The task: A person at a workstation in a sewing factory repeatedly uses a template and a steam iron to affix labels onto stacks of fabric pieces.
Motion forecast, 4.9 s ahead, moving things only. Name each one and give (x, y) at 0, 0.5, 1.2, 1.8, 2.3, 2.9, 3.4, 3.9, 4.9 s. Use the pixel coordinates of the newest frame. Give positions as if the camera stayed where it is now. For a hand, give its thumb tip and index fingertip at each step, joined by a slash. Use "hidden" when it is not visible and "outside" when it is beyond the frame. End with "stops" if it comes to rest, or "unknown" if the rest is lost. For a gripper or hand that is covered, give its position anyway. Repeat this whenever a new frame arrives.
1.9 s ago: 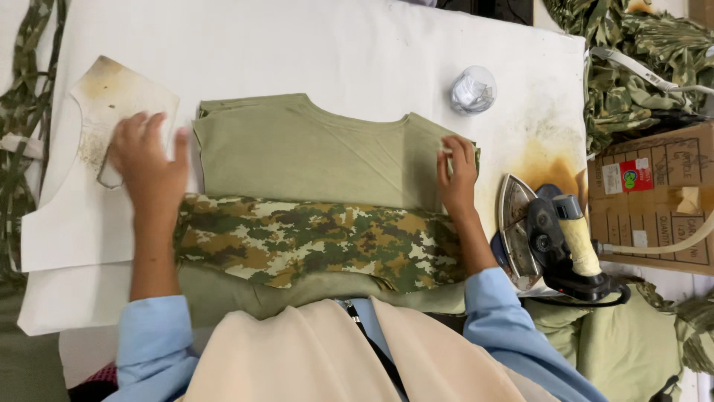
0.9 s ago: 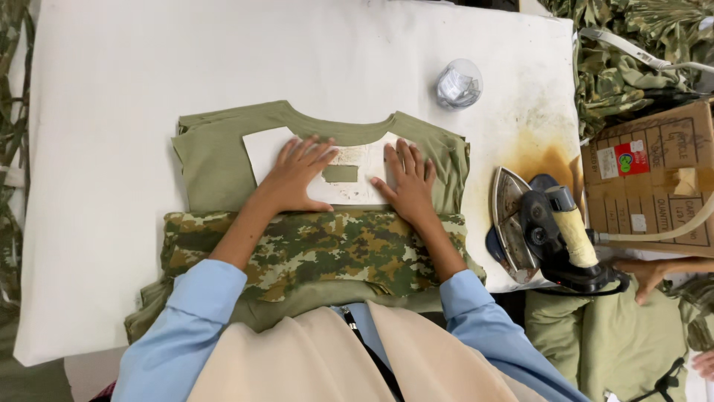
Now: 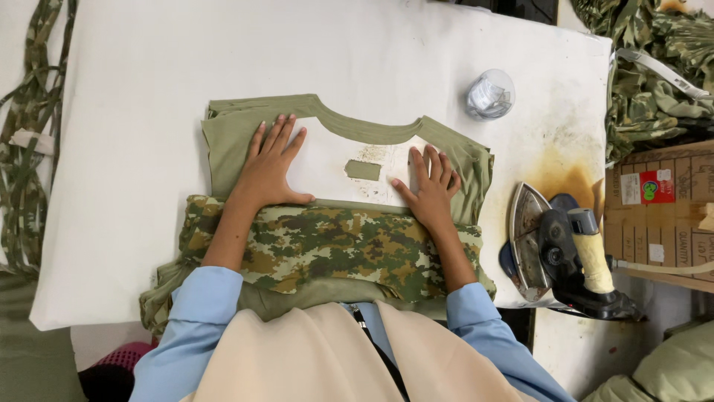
small white printed label: hidden hidden hidden hidden (505, 91) (390, 172) (382, 200) (371, 191) (373, 191)
left hand: (312, 203)/(305, 133) (314, 202)/(306, 131) (314, 200)/(314, 136) (319, 187)/(323, 140) (319, 188)/(322, 141) (373, 184)/(369, 190) (375, 212)/(372, 207) (361, 195)/(369, 200) (373, 192)/(373, 189)
right hand: (392, 181)/(412, 151) (392, 181)/(414, 150) (424, 157)/(434, 137) (488, 97)/(497, 87) (511, 90)/(510, 89) (401, 164)/(402, 179) (383, 191)/(384, 206) (379, 186)/(379, 170) (375, 195)/(368, 184)

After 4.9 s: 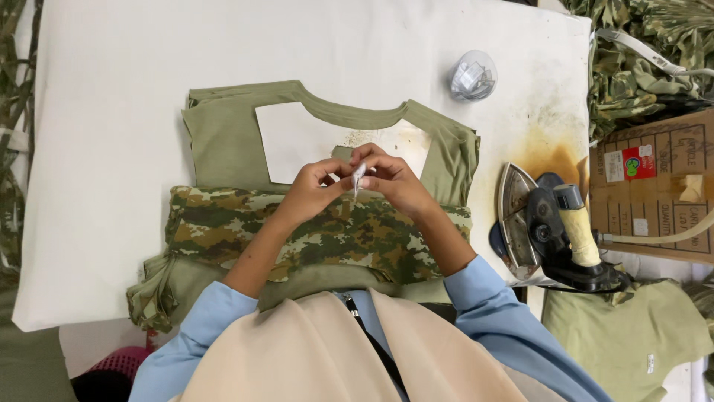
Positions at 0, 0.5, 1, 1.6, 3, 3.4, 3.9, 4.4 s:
white card template with cutout: (337, 143) (332, 156) (331, 155) (331, 155) (335, 156) (335, 152) (331, 154) (312, 151)
steam iron: (550, 229) (550, 229) (550, 229) (550, 229) (550, 229) (544, 224) (518, 196) (385, 161)
small white printed label: (358, 178) (350, 157) stops
left hand: (358, 177)/(357, 175) (328, 182)/(323, 126) (328, 182)/(324, 126) (327, 183)/(322, 127) (325, 184)/(322, 128) (317, 176)/(321, 123) (320, 177)/(320, 124) (277, 166)/(280, 126)
right hand: (360, 180)/(352, 170) (350, 159)/(346, 153) (350, 160)/(347, 154) (352, 155)/(348, 148) (353, 187)/(353, 167) (553, 185)/(588, 190) (512, 177)/(536, 162) (370, 168)/(380, 138)

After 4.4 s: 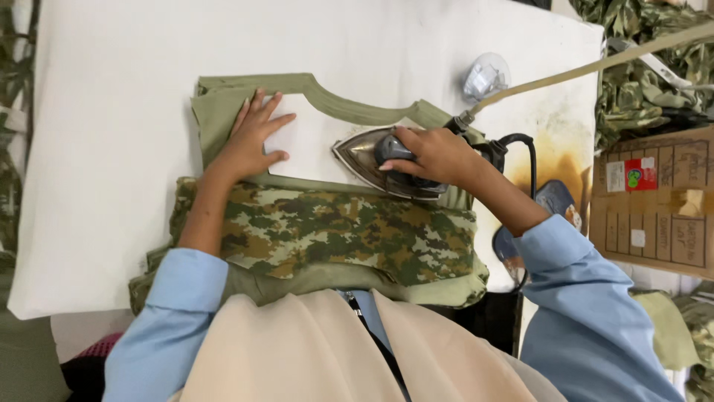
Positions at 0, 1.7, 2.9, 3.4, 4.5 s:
white card template with cutout: (326, 147) (107, 176) (107, 176) (107, 176) (364, 156)
steam iron: (402, 162) (567, 229) stops
camouflage fabric piece with green reverse: (326, 230) (327, 228) (345, 147) stops
right hand: (386, 168)/(397, 138) (407, 255)/(408, 252) (448, 141)/(455, 125) (439, 162)/(444, 147) (395, 161)/(420, 132)

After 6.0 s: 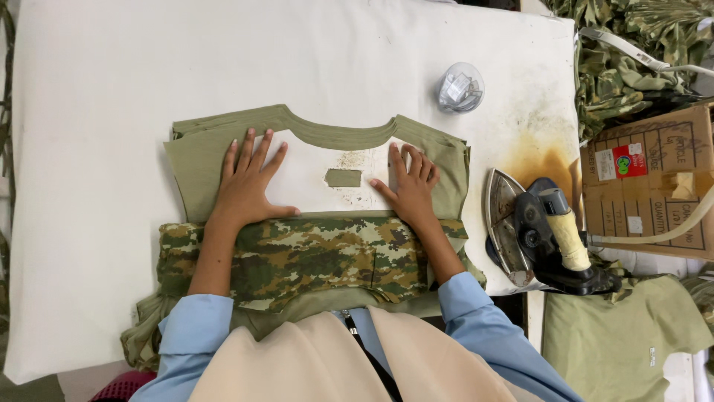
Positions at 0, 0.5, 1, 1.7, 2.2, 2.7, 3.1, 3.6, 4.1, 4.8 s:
white card template with cutout: (331, 175) (335, 176) (333, 178) (320, 185) (323, 183) (323, 184) (323, 185) (326, 183) (325, 176) (292, 185)
steam iron: (541, 232) (541, 232) (541, 232) (541, 232) (541, 232) (541, 232) (541, 232) (541, 232) (533, 230) (366, 181)
small white printed label: hidden hidden (473, 83) (342, 176) stops
left hand: (299, 213)/(287, 147) (306, 201)/(296, 145) (308, 204)/(296, 150) (306, 202)/(294, 150) (306, 202)/(294, 149) (306, 203)/(295, 150) (306, 204)/(293, 151) (306, 203)/(293, 150) (305, 202)/(295, 147) (245, 196)/(243, 153)
right hand: (369, 181)/(392, 146) (469, 83)/(462, 73) (469, 92)/(470, 78) (344, 184)/(342, 174) (345, 177)/(343, 169) (344, 202)/(342, 181) (347, 202)/(343, 182) (422, 189)/(438, 168) (534, 203)/(547, 203) (347, 188)/(358, 156)

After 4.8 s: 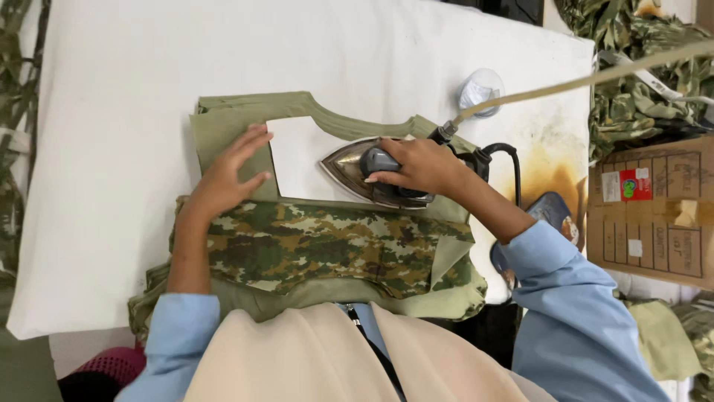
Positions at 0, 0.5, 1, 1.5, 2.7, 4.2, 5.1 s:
white card template with cutout: (316, 162) (316, 162) (348, 170) hidden (138, 216) (152, 145) (351, 172)
steam iron: (388, 173) (393, 184) (549, 254) (601, 270) stops
camouflage fabric piece with green reverse: (324, 243) (324, 243) (324, 243) (328, 241) (353, 162) (344, 168) (344, 168)
left hand: (268, 176)/(271, 134) (265, 146)/(260, 128) (293, 140)/(282, 121) unknown
right hand: (370, 178)/(382, 148) (400, 175)/(416, 150) (565, 210)/(572, 218) (457, 241)/(468, 223) (482, 165)/(485, 159) (474, 197)/(478, 179) (389, 174)/(413, 151)

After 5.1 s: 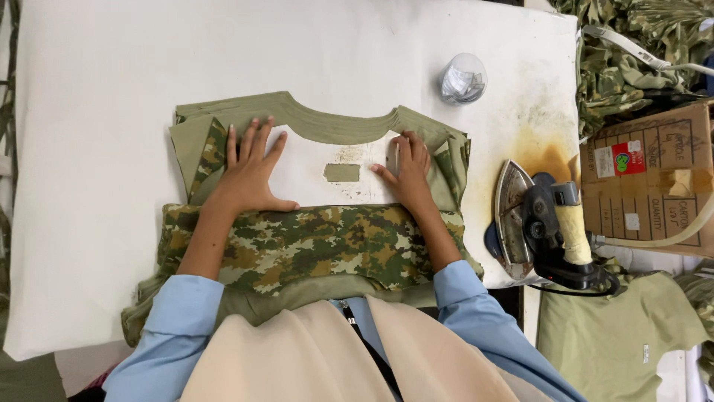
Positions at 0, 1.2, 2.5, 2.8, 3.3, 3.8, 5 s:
small white printed label: hidden hidden hidden hidden hidden (469, 71) (349, 158)
left hand: (298, 210)/(285, 137) (297, 206)/(285, 137) (304, 204)/(300, 146) stops
right hand: (369, 168)/(393, 142) (366, 181)/(394, 142) (420, 140)/(423, 129) (466, 83)/(469, 73) (462, 87)/(467, 82) (471, 80)/(478, 60) (352, 158)/(351, 154)

